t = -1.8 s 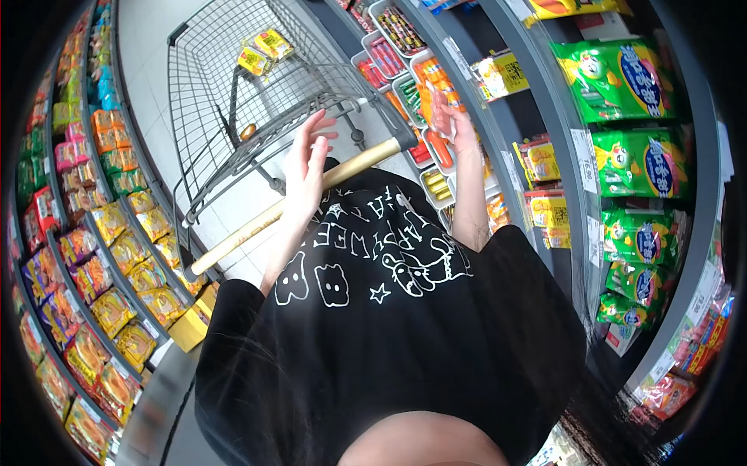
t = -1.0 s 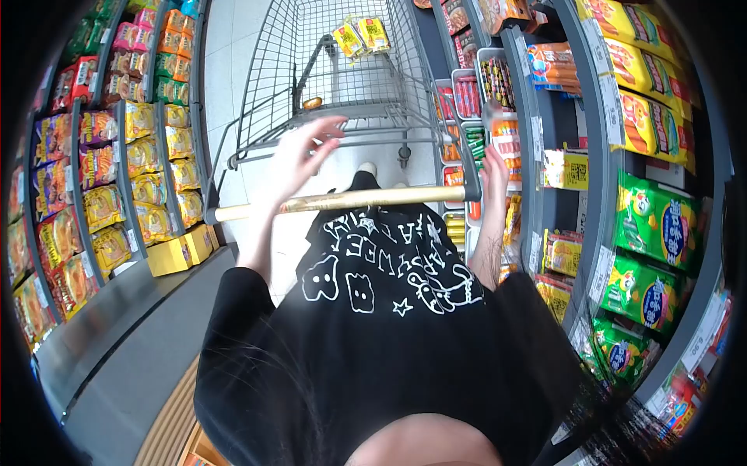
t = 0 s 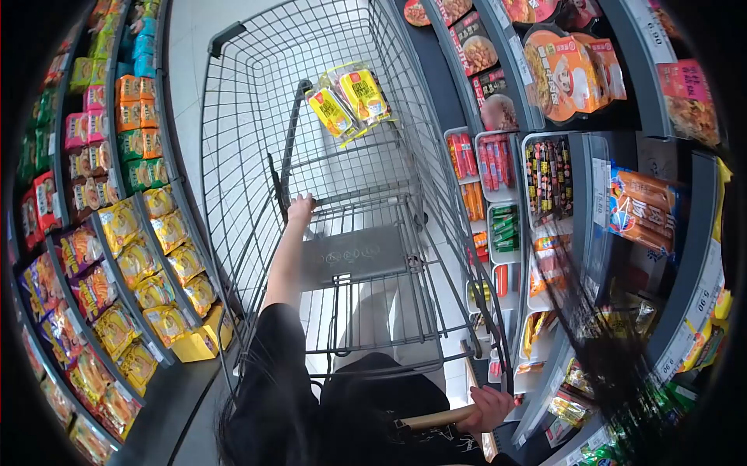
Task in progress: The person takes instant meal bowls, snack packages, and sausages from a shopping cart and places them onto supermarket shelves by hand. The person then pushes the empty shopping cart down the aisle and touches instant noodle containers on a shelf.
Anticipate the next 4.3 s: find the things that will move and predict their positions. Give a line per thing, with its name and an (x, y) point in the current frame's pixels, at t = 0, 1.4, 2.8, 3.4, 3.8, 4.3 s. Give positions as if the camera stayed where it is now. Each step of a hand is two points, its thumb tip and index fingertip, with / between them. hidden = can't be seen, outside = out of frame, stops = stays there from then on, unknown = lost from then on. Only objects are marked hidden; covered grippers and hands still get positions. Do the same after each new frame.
grey wire shopping cart: (338, 192) outside (439, 445) (337, 312) (325, 237) (333, 220)
yellow sausage package: (330, 112) (330, 112) (330, 112) (330, 112) (330, 112) (301, 173)
left hand: (312, 209)/(309, 198) (520, 442)/(555, 438) (458, 448)/(455, 447) (303, 394)/(296, 375) (337, 353)/(330, 333) (275, 329)/(253, 310)
right hand: (475, 410)/(477, 393) (538, 436)/(553, 413) (508, 441)/(512, 440) (412, 384)/(416, 350) (361, 167)/(378, 143) (313, 194)/(307, 192)

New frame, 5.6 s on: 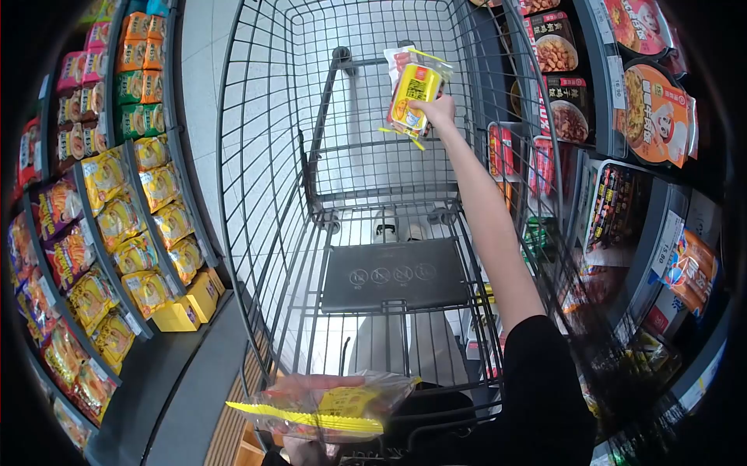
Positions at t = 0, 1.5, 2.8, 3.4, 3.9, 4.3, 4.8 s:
yellow sausage package: (327, 405) (372, 451) outside outside (551, 463) (585, 432) (563, 442)
yellow sausage package: (414, 97) (564, 455) (552, 451) outside outside outside outside
left hand: (294, 424)/(306, 372) outside/(321, 444) outside outside/(581, 455) outside/(581, 454) (572, 457)/(581, 433) (576, 451)/(589, 429)
right hand: (408, 103)/(424, 95) (563, 447)/(567, 428) (545, 437)/(549, 419) outside/(570, 450) (560, 464)/(570, 447) outside/(582, 454) (555, 455)/(564, 435)

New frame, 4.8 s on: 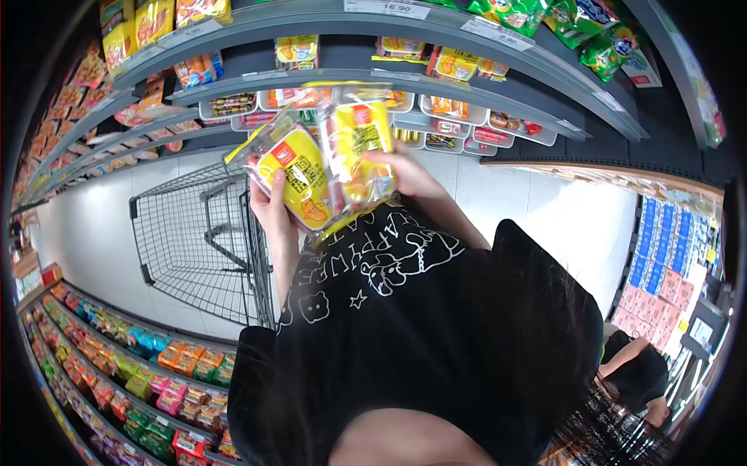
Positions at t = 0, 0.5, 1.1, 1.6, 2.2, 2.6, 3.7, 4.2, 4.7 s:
grey wire shopping cart: (210, 242) (210, 242) (210, 242) (210, 242) (210, 242) (210, 242) (210, 242) (191, 285) (192, 266)
yellow sausage package: (294, 178) (289, 182) (292, 188) (297, 189) (393, 81) (426, 62) hidden hidden hidden
yellow sausage package: (361, 146) (525, 98) (494, 83) (497, 93) (497, 93) (497, 93) (497, 93) hidden hidden
left hand: (278, 172)/(268, 158) (259, 176)/(263, 166) (266, 182)/(265, 170) (268, 183)/(267, 170) (256, 184)/(269, 164) (249, 189)/(260, 169) (276, 221)/(268, 198) (202, 292)/(191, 286) (225, 289)/(217, 289)
right hand: (364, 155)/(357, 139) (544, 93)/(536, 84) (503, 82)/(508, 75) (319, 163)/(318, 143) (399, 84)/(404, 74) (429, 30)/(440, 21) (388, 61)/(407, 49) (192, 313)/(172, 304) (235, 294)/(237, 289)

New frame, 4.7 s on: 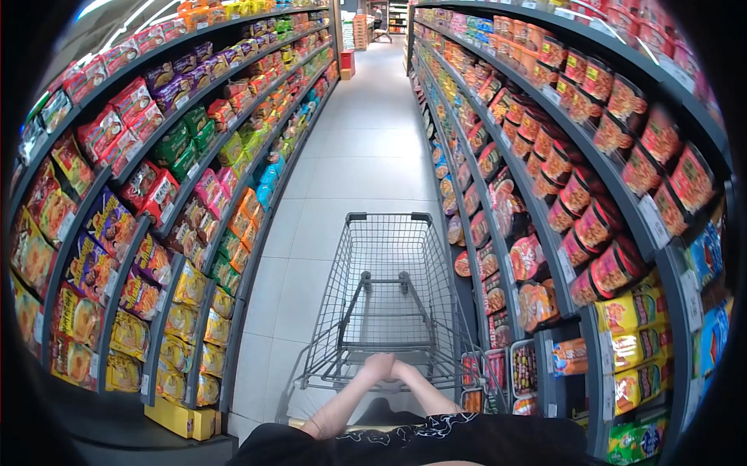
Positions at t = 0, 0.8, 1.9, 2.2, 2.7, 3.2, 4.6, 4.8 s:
grey wire shopping cart: (383, 303) (379, 184) (374, 88) (375, 81) (380, 69) (383, 60) (388, 48) (387, 46)
left hand: (394, 376)/(389, 362) (377, 193)/(384, 193) (369, 69)/(371, 71) (370, 62)/(371, 64) (374, 53)/(374, 55) (379, 46)/(379, 47) (384, 38)/(384, 39) (384, 36)/(384, 37)
right hand: (374, 372)/(374, 371) (373, 185)/(373, 192) (366, 74)/(367, 78) (365, 71)/(365, 74) (372, 56)/(373, 58) (379, 50)/(379, 51) (383, 40)/(383, 40) (383, 38)/(383, 38)

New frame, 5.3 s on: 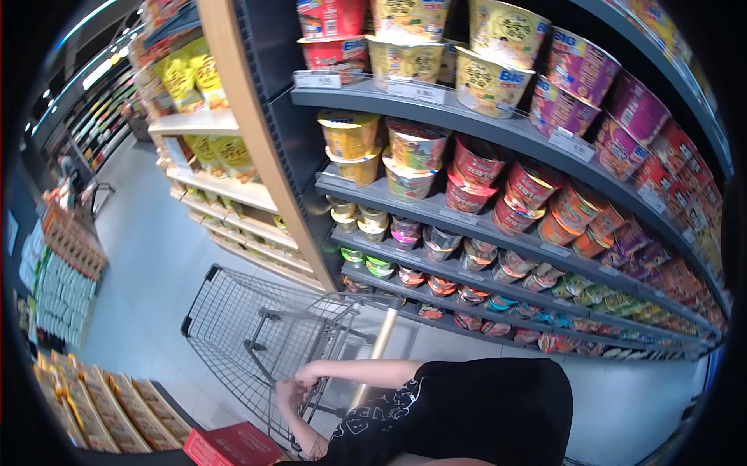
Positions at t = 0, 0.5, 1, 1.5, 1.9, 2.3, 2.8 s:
grey wire shopping cart: (274, 344) (267, 327) (271, 329) (272, 331) (276, 334) (280, 337) (283, 336)
left hand: (302, 384)/(303, 385) (290, 363)/(287, 365) (320, 339)/(316, 335) (318, 341)/(319, 336) unknown
right hand: (307, 390)/(308, 391) (293, 362)/(291, 360) (322, 317)/(311, 313) (376, 7)/outside unknown

